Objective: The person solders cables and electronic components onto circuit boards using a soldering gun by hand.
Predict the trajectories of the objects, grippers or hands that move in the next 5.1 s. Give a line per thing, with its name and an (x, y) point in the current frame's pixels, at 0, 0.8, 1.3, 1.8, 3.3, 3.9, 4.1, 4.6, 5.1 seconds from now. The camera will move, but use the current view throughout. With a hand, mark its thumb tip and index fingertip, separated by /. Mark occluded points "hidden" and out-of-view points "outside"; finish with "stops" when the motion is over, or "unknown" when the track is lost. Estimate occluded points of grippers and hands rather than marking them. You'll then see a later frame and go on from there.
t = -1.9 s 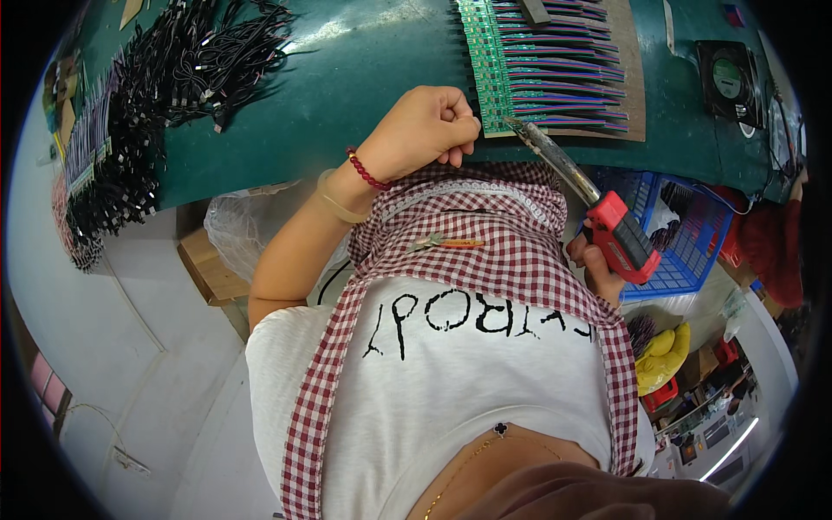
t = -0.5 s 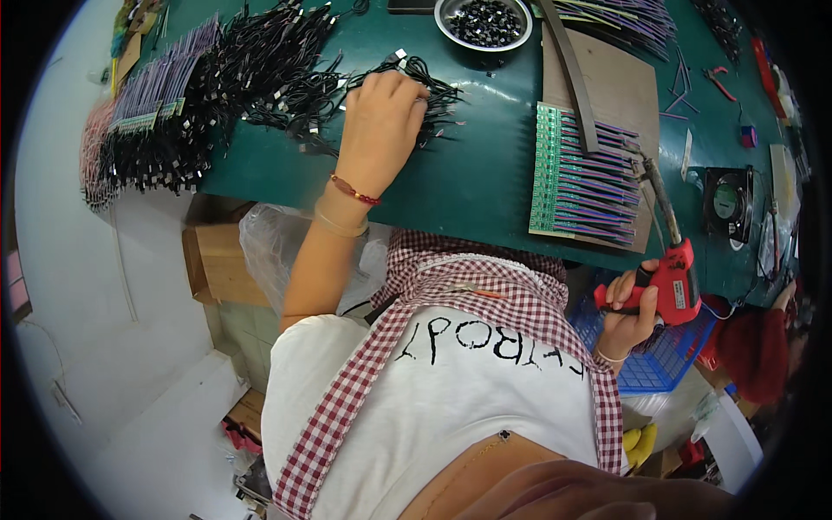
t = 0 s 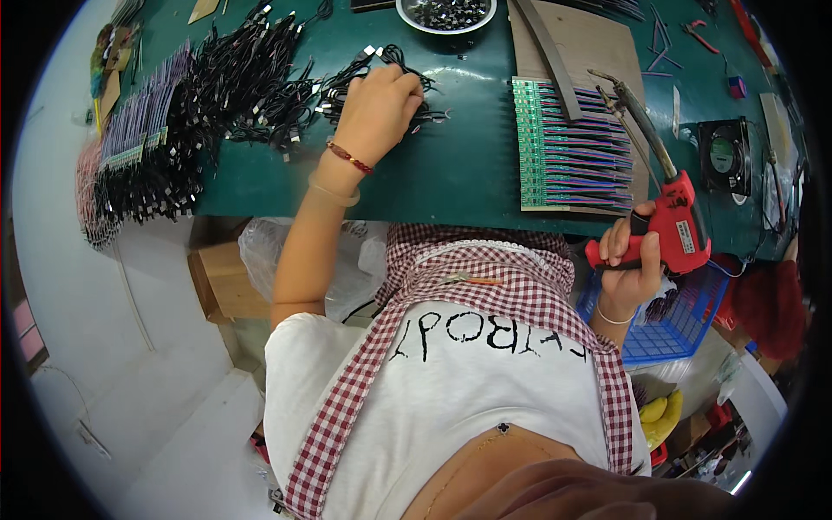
red soldering gun: (675, 218) (664, 192) (608, 145) (612, 146) (654, 186) (631, 187) (628, 186) (632, 194) (627, 196)
bundled black USB cable: (406, 65) (410, 93) (490, 179) (504, 188) (494, 106) (443, 58) stops
left hand: (416, 101)/(414, 87) (439, 88)/(441, 86) (530, 173)/(523, 184) (528, 181)/(527, 176) (512, 103)/(508, 99) (527, 84)/(522, 81) stops
right hand: (656, 233)/(643, 202) (641, 209)/(629, 184) (557, 177)/(558, 169) (565, 172)/(571, 160) (625, 199)/(627, 178) (605, 204)/(606, 193) (602, 204)/(603, 199) (602, 209)/(603, 202) (596, 213)/(600, 213)

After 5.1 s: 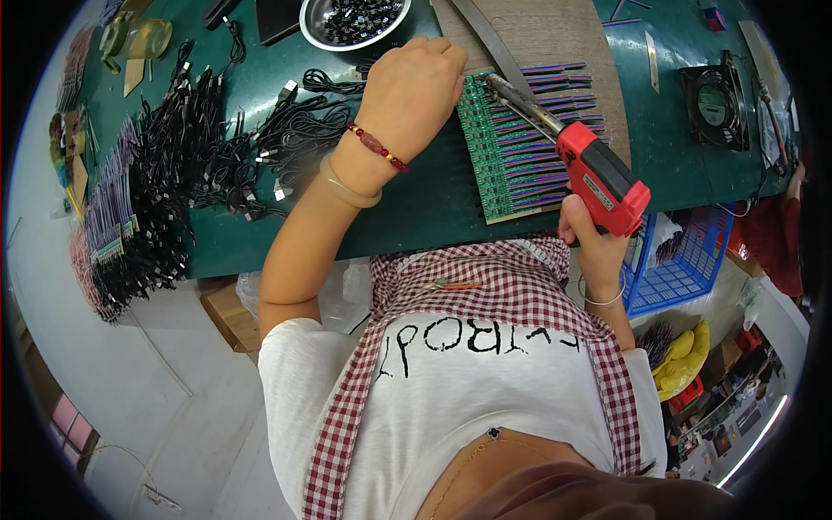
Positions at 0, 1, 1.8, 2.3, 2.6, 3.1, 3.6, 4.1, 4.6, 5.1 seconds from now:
red soldering gun: (597, 174) (616, 175) (633, 169) (636, 164) (644, 170) (605, 139) (578, 147) (596, 142) (587, 136) (581, 134)
bundled black USB cable: hidden hidden hidden (332, 146) (327, 144) (462, 192) (478, 197) (481, 195) (482, 190) hidden
left hand: (458, 74)/(450, 71) (433, 86)/(433, 65) (309, 129)/(313, 130) (326, 158)/(321, 139) (313, 150)/(318, 136) (450, 202)/(454, 190) (497, 189)/(491, 188) (495, 184)/(487, 182) (507, 180)/(497, 176) (495, 179)/(497, 170)
right hand: (563, 201)/(570, 197) (578, 197)/(578, 207) (601, 187)/(596, 163) (605, 182)/(601, 161) (609, 189)/(604, 161) (535, 174)/(552, 142) (512, 197)/(535, 163) (525, 181)/(531, 165) (530, 186)/(537, 164) (530, 180)/(537, 160)

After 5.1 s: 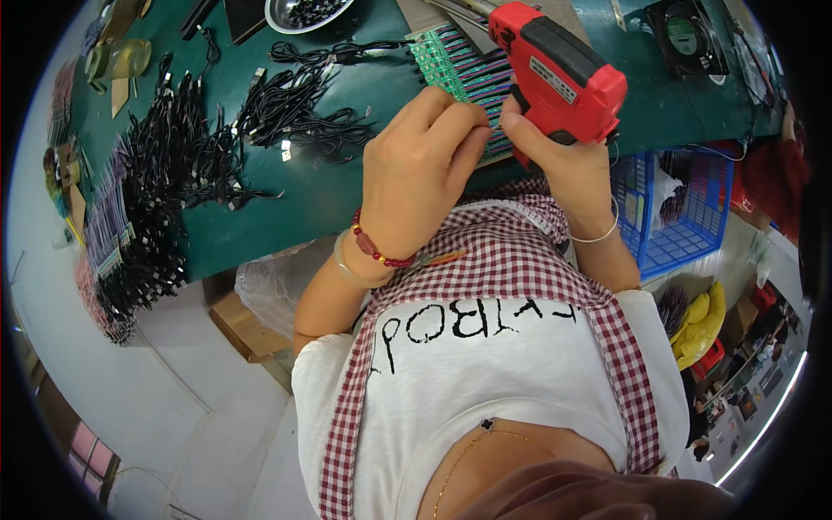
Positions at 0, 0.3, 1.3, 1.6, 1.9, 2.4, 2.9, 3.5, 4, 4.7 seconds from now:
red soldering gun: (553, 70) (573, 59) (569, 116) (563, 117) (576, 119) (575, 123) (571, 126) (594, 125) (606, 116) (623, 107)
left hand: (471, 130)/(470, 119) (479, 129)/(475, 117) (417, 47)/(404, 49) (418, 45)/(402, 49) (415, 43)/(401, 46) (412, 41)/(399, 42) (412, 41)/(402, 41) (413, 43)/(403, 40) (412, 44)/(401, 39) (314, 111)/(312, 100)
right hand: (507, 124)/(512, 105) (527, 105)/(526, 73) (546, 145)/(548, 142) (542, 144)/(547, 152) (552, 146)/(555, 154) (550, 152)/(553, 159) (546, 154)/(549, 162) (563, 150)/(563, 130) (569, 142)/(570, 140) (587, 130)/(581, 103)

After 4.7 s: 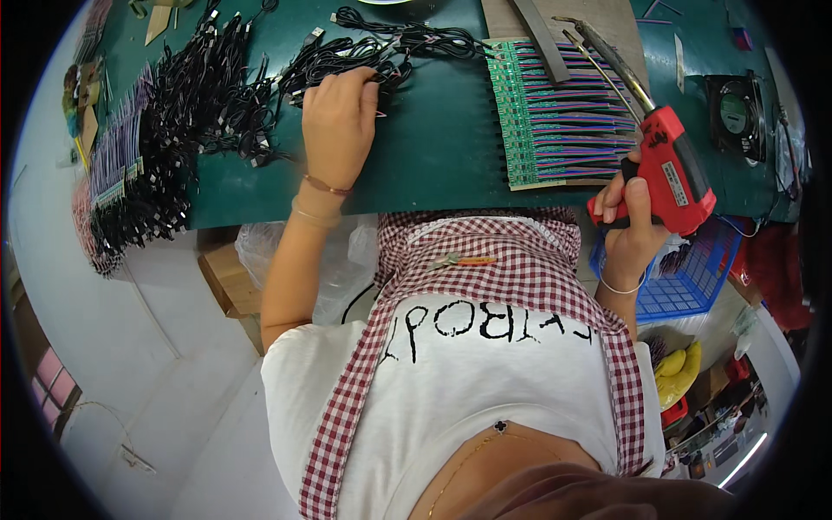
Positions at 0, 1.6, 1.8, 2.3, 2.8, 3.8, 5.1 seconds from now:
red soldering gun: (671, 166) (672, 167) (667, 148) (560, 126) (607, 110) (625, 121) (627, 165)
bundled black USB cable: (380, 78) (308, 101) (423, 117) (500, 165) (503, 184) (490, 163) (476, 61)
left hand: (372, 84)/(372, 72) (339, 100)/(342, 68) (441, 133)/(444, 103) (517, 165)/(510, 160) (530, 183)/(518, 181) (516, 159)/(511, 155) (487, 58)/(477, 57)
right hand: (635, 177)/(634, 151) (638, 177)/(636, 152) (609, 167)/(624, 134) (525, 168)/(560, 118) (561, 150)/(564, 125) (565, 155)/(566, 141) (596, 185)/(596, 168)

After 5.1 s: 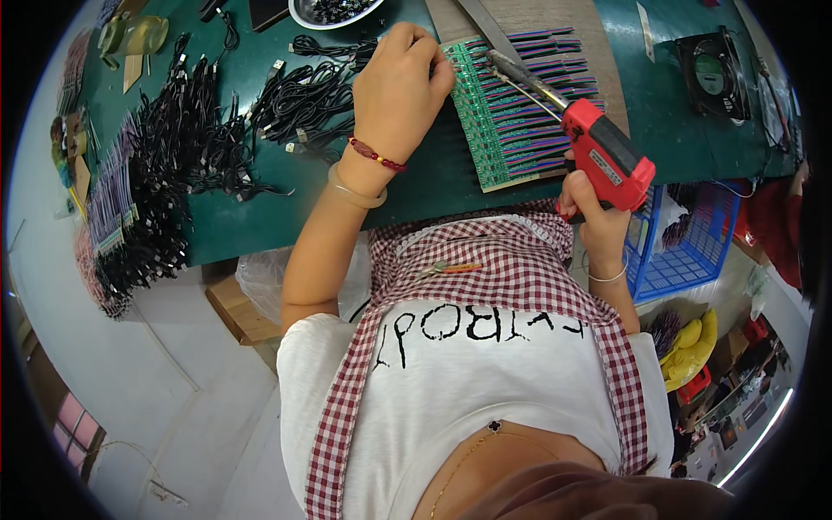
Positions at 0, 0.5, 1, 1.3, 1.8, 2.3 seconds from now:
red soldering gun: (602, 148) (589, 156) (602, 162) (596, 166) (601, 167) (629, 155)
right hand: (571, 174)/(571, 156) (564, 183)/(568, 172) (572, 188)/(576, 164) (566, 189)/(570, 176) (571, 189)/(574, 170) (592, 174)/(590, 151)

